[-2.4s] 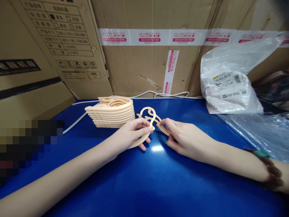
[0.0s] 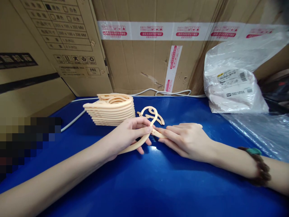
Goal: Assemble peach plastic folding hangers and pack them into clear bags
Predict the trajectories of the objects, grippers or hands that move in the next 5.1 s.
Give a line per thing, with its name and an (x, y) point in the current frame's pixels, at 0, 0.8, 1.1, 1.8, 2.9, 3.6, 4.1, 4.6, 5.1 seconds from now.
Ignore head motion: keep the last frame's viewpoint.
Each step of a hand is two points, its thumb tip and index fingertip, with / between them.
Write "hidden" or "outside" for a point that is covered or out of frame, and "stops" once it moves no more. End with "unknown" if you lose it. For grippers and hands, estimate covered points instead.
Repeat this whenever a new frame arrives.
peach hanger body with hook: (148, 134) (152, 132) (151, 132) (153, 135) (157, 137) (172, 135) (173, 135) (175, 134) (177, 138)
peach hanger arm: (159, 134) (160, 137) (160, 138) (167, 138) (165, 117) hidden hidden hidden hidden
small peach notched hanger extension: (158, 115) (158, 115) (158, 115) (158, 115) (158, 115) (158, 115) (158, 115) (158, 115) (149, 123)
left hand: (156, 129)/(154, 131) (155, 130)/(152, 146) (155, 132)/(152, 148) (159, 138)/(150, 151) (159, 142)/(159, 136) (158, 142)/(153, 142) (158, 139)/(156, 139) (161, 146)/(162, 135) (160, 140)/(157, 141)
right hand: (162, 140)/(157, 132) (162, 142)/(158, 136) (162, 143)/(158, 137) (160, 142)/(168, 142) (163, 132)/(160, 128) (173, 116)/(169, 116) (170, 120)/(167, 112) (174, 115)/(171, 109) (174, 118)/(170, 109)

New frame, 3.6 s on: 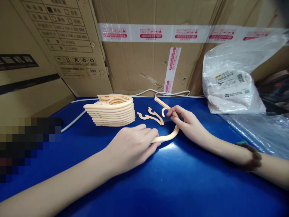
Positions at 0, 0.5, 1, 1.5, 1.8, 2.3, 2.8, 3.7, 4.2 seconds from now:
peach hanger body with hook: (172, 135) (172, 135) (175, 134) (176, 138) (175, 138) (172, 139) (169, 139) (173, 125) (173, 124)
small peach notched hanger extension: (155, 114) (155, 114) (155, 114) (149, 124) (149, 118) (150, 129) (149, 130) (148, 119) (150, 126)
left hand: (158, 142)/(153, 142) (158, 139)/(156, 139) (161, 146)/(162, 135) (160, 139)/(157, 141) (156, 134)/(157, 130) (153, 134)/(153, 131) (152, 134)/(149, 123) (142, 126)/(146, 128) (151, 128)/(147, 138)
right hand: (172, 117)/(168, 117) (169, 121)/(166, 113) (173, 116)/(171, 110) (174, 118)/(169, 110) (174, 118)/(169, 111) (168, 123)/(164, 122) (162, 143)/(164, 139) (161, 141)/(160, 140) (161, 137)/(160, 136)

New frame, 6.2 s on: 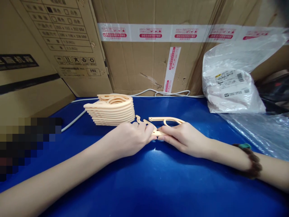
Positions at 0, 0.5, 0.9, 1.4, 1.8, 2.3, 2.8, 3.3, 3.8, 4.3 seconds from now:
small peach notched hanger extension: (151, 132) (148, 130) (148, 130) (148, 130) (149, 131) (146, 124) (147, 136) stops
left hand: (156, 136)/(145, 134) (153, 136)/(144, 133) (154, 136)/(144, 133) (155, 135)/(145, 134) (154, 134)/(145, 130) (154, 137)/(143, 136) (154, 137)/(142, 138) (151, 137)/(142, 140) (150, 138)/(141, 143) (150, 137)/(142, 141)

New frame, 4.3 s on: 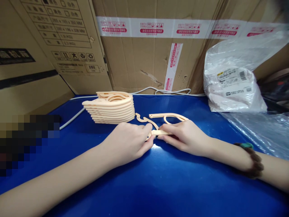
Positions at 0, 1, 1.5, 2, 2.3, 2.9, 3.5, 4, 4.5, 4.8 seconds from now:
peach hanger body with hook: (170, 123) (169, 125) (172, 137) (172, 144) (170, 147) (172, 144) (171, 144) (172, 146) (174, 159) (164, 158)
small peach notched hanger extension: (149, 136) (149, 132) (153, 146) (156, 153) (158, 150) (156, 152) hidden hidden hidden hidden
small peach notched hanger extension: (148, 120) (148, 120) (148, 120) (148, 120) (148, 120) (148, 120) (148, 120) (148, 119) (153, 114) (156, 115)
left hand: (151, 135)/(143, 140) (151, 131)/(146, 134) (149, 147)/(147, 150) (153, 146)/(157, 144) (155, 137)/(160, 139) (169, 172)/(160, 149) (160, 151)/(166, 142) (162, 154)/(165, 150) (158, 162)/(164, 162) (155, 143)/(158, 148)
right hand: (160, 137)/(163, 138) (168, 113)/(163, 120) (167, 114)/(164, 118) (165, 117)/(160, 115) (169, 117)/(161, 114) (171, 118)/(162, 115) (166, 129)/(165, 132) (164, 133)/(156, 125) (164, 119)/(160, 115) (164, 119)/(161, 116)

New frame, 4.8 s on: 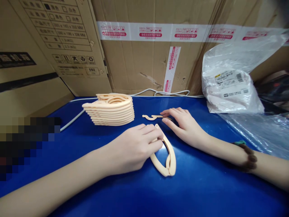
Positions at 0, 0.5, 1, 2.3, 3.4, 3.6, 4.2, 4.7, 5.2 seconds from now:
peach hanger body with hook: (162, 159) (149, 153) (144, 142) (137, 134) (141, 133) stops
small peach notched hanger extension: (154, 117) (154, 117) (159, 120) (166, 122) (169, 124) (168, 124) (169, 126) (169, 127) (169, 129)
left hand: (153, 144)/(156, 149) (150, 140)/(148, 133) (139, 130)/(143, 131) (156, 140)/(154, 140) (155, 133)/(156, 135) (155, 134)/(156, 135) (155, 135)/(158, 132) (155, 134)/(157, 135) (156, 136)/(157, 136)
right hand: (162, 121)/(159, 118) (167, 124)/(157, 123) (163, 124)/(155, 119) (164, 123)/(166, 124) (163, 127)/(165, 131) (161, 132)/(161, 130) (163, 132)/(160, 130) (163, 131)/(161, 130) (161, 133)/(168, 135)

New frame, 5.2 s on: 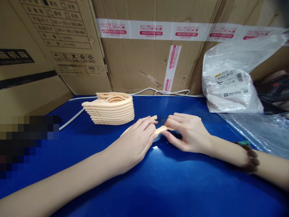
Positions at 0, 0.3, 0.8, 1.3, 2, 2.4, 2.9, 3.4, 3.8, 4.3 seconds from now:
peach hanger body with hook: (142, 133) (142, 132) (140, 131) (140, 131) (142, 133) (141, 134) (142, 135) (143, 136) (145, 136) (156, 146)
small peach notched hanger extension: (171, 128) (170, 128) (168, 126) (168, 123) (169, 129) (169, 131) (171, 132) (172, 134) (174, 136) (181, 142)
left hand: (157, 135)/(158, 135) (157, 134)/(157, 134) (155, 133)/(156, 129) (155, 134)/(155, 131) (156, 137)/(156, 138) (156, 137)/(159, 137) (157, 138)/(158, 137) (157, 140)/(159, 138) (159, 139)/(159, 142) (157, 137)/(156, 132)
right hand: (162, 132)/(169, 134) (161, 131)/(169, 133) (159, 129)/(169, 134) (160, 130)/(172, 133) (160, 134)/(173, 137) (162, 135)/(172, 134) (163, 137)/(172, 135) (164, 139)/(176, 139) (165, 142)/(177, 141) (170, 164)/(182, 145)

